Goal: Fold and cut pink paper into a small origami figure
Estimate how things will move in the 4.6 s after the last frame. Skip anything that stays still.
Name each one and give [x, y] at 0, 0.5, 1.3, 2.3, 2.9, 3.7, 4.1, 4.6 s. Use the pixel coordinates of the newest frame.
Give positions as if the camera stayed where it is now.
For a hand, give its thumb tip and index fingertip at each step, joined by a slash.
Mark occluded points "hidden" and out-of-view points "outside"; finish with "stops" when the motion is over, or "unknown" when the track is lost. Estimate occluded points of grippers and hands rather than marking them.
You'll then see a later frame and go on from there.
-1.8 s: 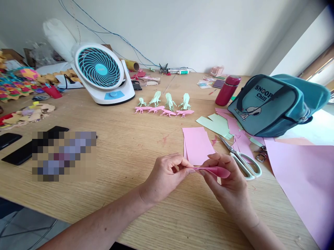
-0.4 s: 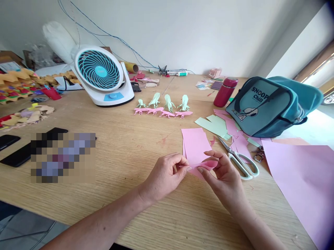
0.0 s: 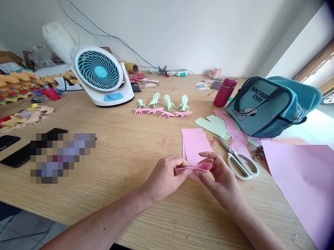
right hand: [196, 170]/[200, 155] [197, 169]/[202, 157] [198, 169]/[198, 173] [195, 172]/[197, 172] [195, 169]/[196, 173] [195, 169]/[198, 175] stops

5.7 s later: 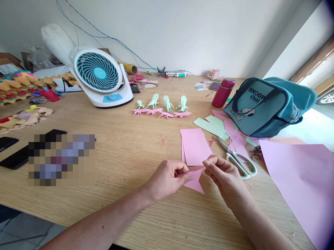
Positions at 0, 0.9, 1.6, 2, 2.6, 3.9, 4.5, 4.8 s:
folded pink paper: [193, 178] [189, 173] [189, 176] [189, 178] [189, 181] [191, 175] [187, 168] [184, 166]
left hand: [194, 176]/[184, 182] [195, 170]/[190, 175] [194, 173]/[190, 180] [195, 175]/[190, 183] [197, 178]/[189, 185] [193, 168]/[192, 171] [186, 161]/[181, 152] [184, 155]/[181, 152]
right hand: [205, 161]/[207, 168] [188, 175]/[194, 181] [193, 170]/[195, 175] [192, 172]/[195, 176] [195, 172]/[203, 180] [199, 169]/[203, 179] [198, 167]/[200, 171] [195, 170]/[199, 178]

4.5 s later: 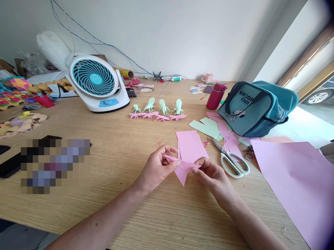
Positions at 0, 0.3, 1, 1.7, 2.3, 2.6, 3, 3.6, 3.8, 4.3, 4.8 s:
folded pink paper: [183, 169] [180, 168] [187, 154] [172, 155] [166, 152] [164, 152] [159, 148] stops
white-handled scissors: [229, 158] [229, 158] [229, 158] [226, 154] [222, 150] [196, 176] [195, 182] [196, 184] [195, 184] [195, 182] [213, 152]
left hand: [181, 162]/[176, 154] [179, 157]/[176, 153] [190, 168]/[189, 164] [181, 159]/[179, 161] [177, 158]/[177, 160] [174, 157]/[178, 157] [168, 152]/[170, 152] [167, 151]/[169, 153] [167, 151]/[168, 153] [166, 150]/[167, 151] [169, 149]/[169, 151]
right hand: [192, 167]/[195, 171] [189, 171]/[194, 178] [195, 162]/[194, 172] [222, 155]/[225, 152] [219, 154]/[221, 155] [193, 180]/[190, 182] [191, 185]/[189, 195] [191, 189]/[189, 197] [191, 189]/[190, 197] [190, 190]/[192, 199] [211, 159]/[217, 166]

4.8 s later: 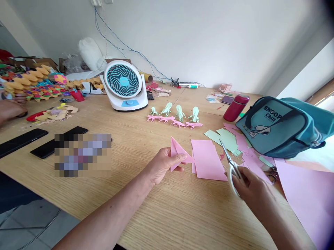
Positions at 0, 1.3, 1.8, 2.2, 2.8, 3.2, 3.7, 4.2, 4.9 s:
folded pink paper: [178, 153] [187, 169] [193, 173] [198, 177] [197, 183] [194, 176] [201, 173] [191, 175] [191, 173]
white-handled scissors: [232, 167] [254, 177] stops
left hand: [190, 157]/[187, 158] [197, 173]/[198, 169] [198, 170]/[187, 168] [200, 172]/[191, 172] [198, 173]/[190, 177] [192, 165]/[185, 170] [191, 167]/[184, 173] [197, 172]/[188, 174] [195, 167]/[199, 163]
right hand: [228, 174]/[234, 182] [188, 176]/[191, 177] [195, 177]/[200, 183] [196, 173]/[202, 180] [192, 176]/[196, 181] [195, 177]/[201, 183] [205, 171]/[211, 181] [194, 178]/[198, 181] [198, 170]/[201, 183]

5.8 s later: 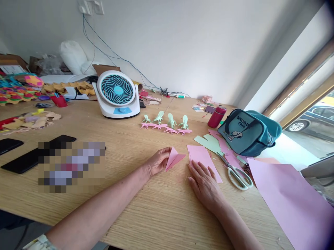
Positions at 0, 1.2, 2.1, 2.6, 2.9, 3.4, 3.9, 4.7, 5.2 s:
folded pink paper: [174, 158] [178, 170] [181, 168] [182, 169] [183, 168] [180, 172] [176, 163] [178, 175] [179, 172]
left hand: [176, 156]/[174, 155] [179, 160]/[182, 158] [182, 164]/[186, 156] [184, 164]/[187, 159] [183, 163]/[186, 160] [182, 169]/[186, 157] [181, 162]/[181, 153] [182, 177]/[182, 171] [173, 168]/[178, 171]
right hand: [190, 178]/[188, 166] [183, 175]/[181, 170] [186, 176]/[182, 170] [186, 176]/[182, 168] [188, 174]/[184, 168] [190, 169]/[187, 167] [188, 176]/[186, 174] [190, 171]/[187, 170] [185, 178]/[182, 182]

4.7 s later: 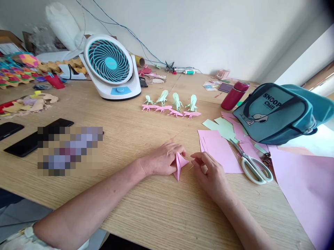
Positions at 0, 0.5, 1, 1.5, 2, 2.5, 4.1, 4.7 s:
folded pink paper: [181, 164] [182, 161] [183, 157] [184, 156] [185, 153] [181, 158] [183, 168] [182, 164]
left hand: [185, 167]/[185, 160] [175, 156]/[181, 159] [176, 155]/[179, 154] [181, 155]/[189, 148] [179, 155]/[184, 154] [178, 151]/[189, 147] [183, 160]/[181, 162] [181, 159]/[179, 159]
right hand: [195, 161]/[191, 159] [189, 169]/[184, 173] [192, 164]/[185, 163] [192, 164]/[185, 160] [187, 163]/[184, 151] [191, 159]/[187, 160] [191, 165]/[189, 167] [192, 164]/[189, 166]

